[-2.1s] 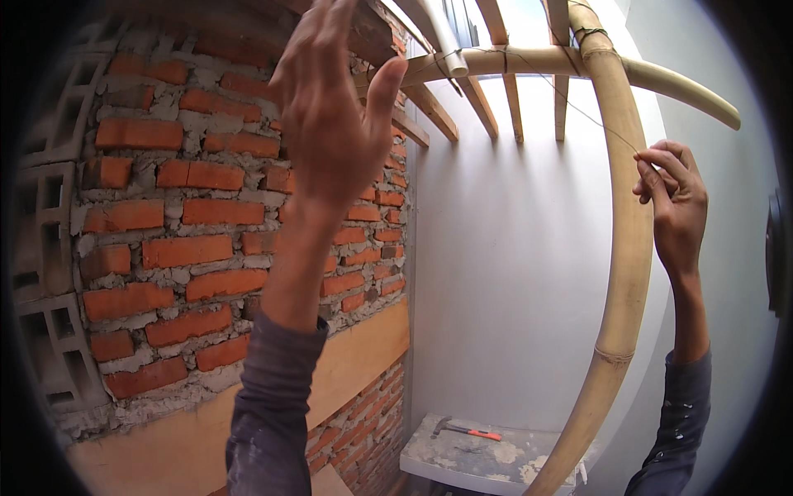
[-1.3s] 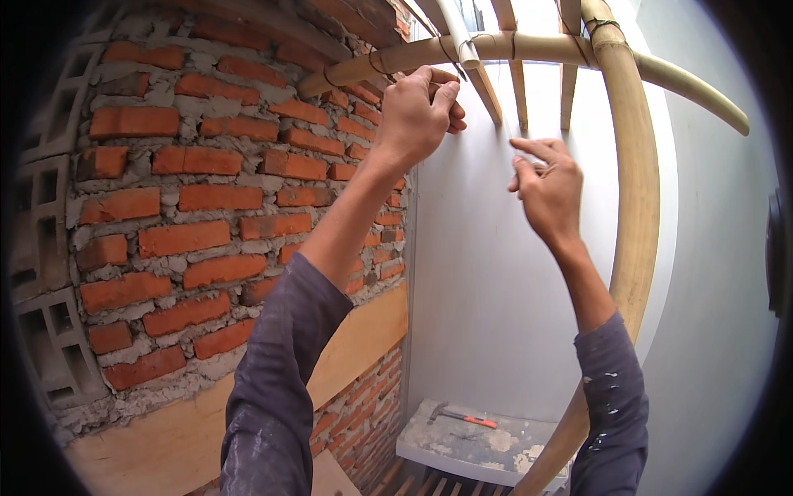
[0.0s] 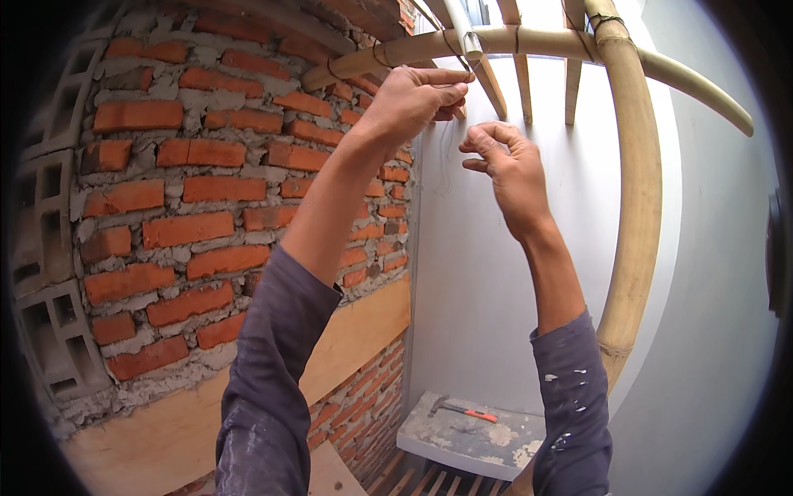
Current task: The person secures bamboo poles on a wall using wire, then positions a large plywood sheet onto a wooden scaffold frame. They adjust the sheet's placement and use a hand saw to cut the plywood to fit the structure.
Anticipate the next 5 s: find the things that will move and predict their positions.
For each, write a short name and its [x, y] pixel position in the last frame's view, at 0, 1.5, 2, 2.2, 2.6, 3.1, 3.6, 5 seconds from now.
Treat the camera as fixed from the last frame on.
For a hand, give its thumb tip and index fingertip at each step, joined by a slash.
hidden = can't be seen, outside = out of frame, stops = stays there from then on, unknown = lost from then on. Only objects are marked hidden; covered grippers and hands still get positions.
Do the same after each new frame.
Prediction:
thin metal wire: [456, 118] [458, 85] [485, 86] [484, 83] [501, 84] [487, 102] [515, 119] [467, 22]
left hand: [468, 89]/[471, 82] [440, 92]/[457, 76] [470, 80]/[471, 76] [461, 74]/[462, 72] [457, 80]/[456, 78] [461, 97]/[462, 97] [501, 129]/[494, 111] [419, 14]/[412, 10]
right hand: [478, 125]/[465, 137] [494, 118]/[487, 126] [520, 129]/[512, 135] [540, 89]/[516, 98] [488, 72]/[477, 37] [466, 114]/[471, 98] [490, 96]/[498, 86] outside

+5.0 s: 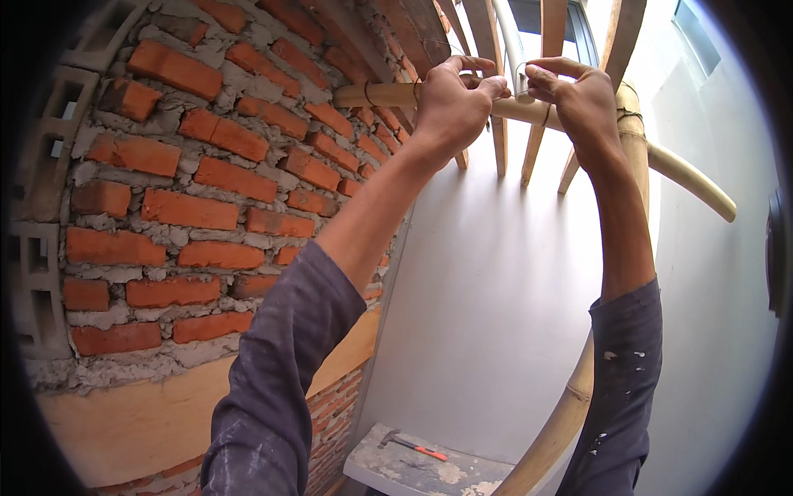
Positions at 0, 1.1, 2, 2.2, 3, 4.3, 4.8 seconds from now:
thin metal wire: [514, 89] [522, 96] [511, 134] [514, 156] [537, 167] hidden hidden
left hand: [498, 80]/[489, 72] [517, 86]/[513, 87] [524, 96]/[504, 78] [511, 108]/[501, 96] outside outside [294, 441]/[292, 413]
right hand: [533, 71]/[531, 67] [548, 94]/[549, 90] [532, 73]/[529, 69] [536, 81]/[526, 74] [613, 294]/[652, 265] [609, 288]/[611, 281] [613, 289]/[617, 281]

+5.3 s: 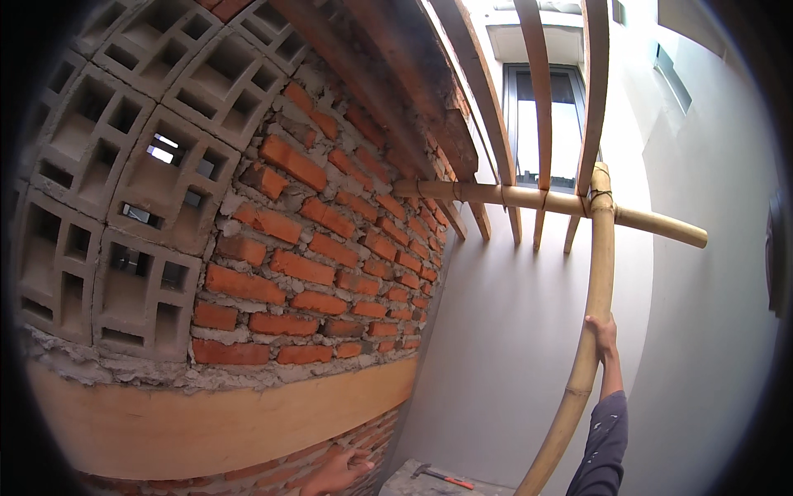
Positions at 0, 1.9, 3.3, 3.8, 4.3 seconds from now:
left hand: [373, 465]/[369, 456] outside unknown
right hand: [590, 317]/[595, 312] [513, 360]/[522, 357] outside outside outside

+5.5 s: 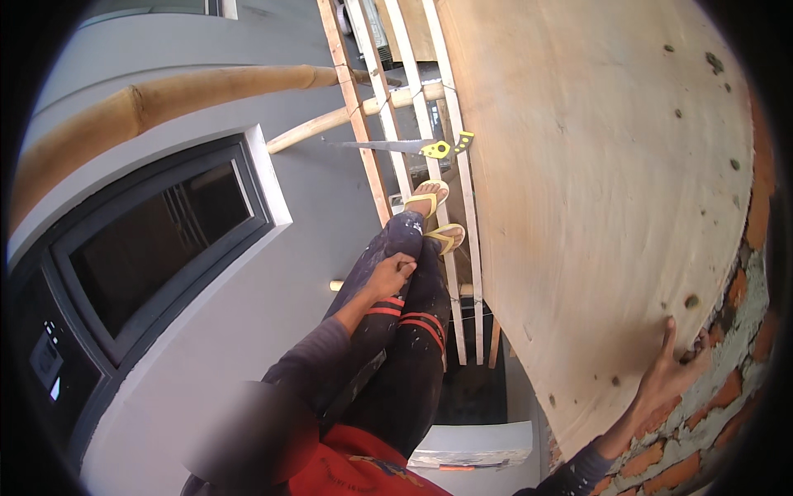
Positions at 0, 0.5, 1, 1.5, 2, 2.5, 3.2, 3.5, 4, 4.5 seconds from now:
large plywood sheet: [595, 186] [595, 186] [595, 186] [600, 126] [557, 101] [614, 88] [554, 148] [504, 131] [472, 105] [463, 91]
hand saw with yellow and grey handle: [415, 148] [415, 148] [414, 153] [394, 195] [362, 247] [370, 263] [317, 289] [304, 285] [289, 270] [294, 251]
left hand: [413, 262]/[412, 262] [417, 148]/[419, 166] [418, 146]/[410, 157] [400, 193]/[400, 194] [367, 239]/[373, 239] [379, 253]/[381, 251] [325, 279]/[325, 274] [308, 273]/[311, 267] [304, 247]/[308, 256] [307, 250]/[312, 249]
right hand: [679, 318]/[699, 328] [685, 340]/[708, 342] [698, 382]/[728, 384] [660, 322]/[686, 302] [637, 339]/[665, 317] unknown

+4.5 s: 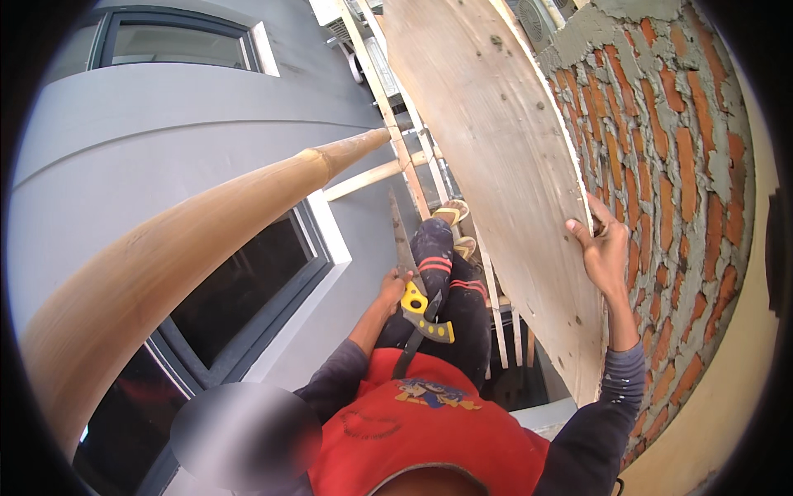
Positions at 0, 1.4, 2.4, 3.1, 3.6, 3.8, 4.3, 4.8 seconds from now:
large plywood sheet: [496, 149] [526, 166] [521, 176] [527, 177] [501, 161] [506, 159] [524, 154] [532, 140]
hand saw with yellow and grey handle: [408, 273] [425, 266] [435, 269] [426, 252] [394, 250] [391, 248] [420, 225] [434, 224]
left hand: [411, 272]/[410, 273] [426, 267]/[425, 262] [435, 256]/[444, 267] [425, 243]/[428, 260] [395, 237]/[394, 254] [393, 237]/[392, 253] [426, 214]/[417, 225] [438, 218]/[436, 227]
right hand: [573, 223]/[584, 195] [604, 163]/[617, 145] [575, 218]/[581, 186] [593, 239]/[593, 188] [572, 214]/[576, 182] [592, 213]/[600, 186] [636, 180]/[650, 166] [641, 172]/[659, 162]

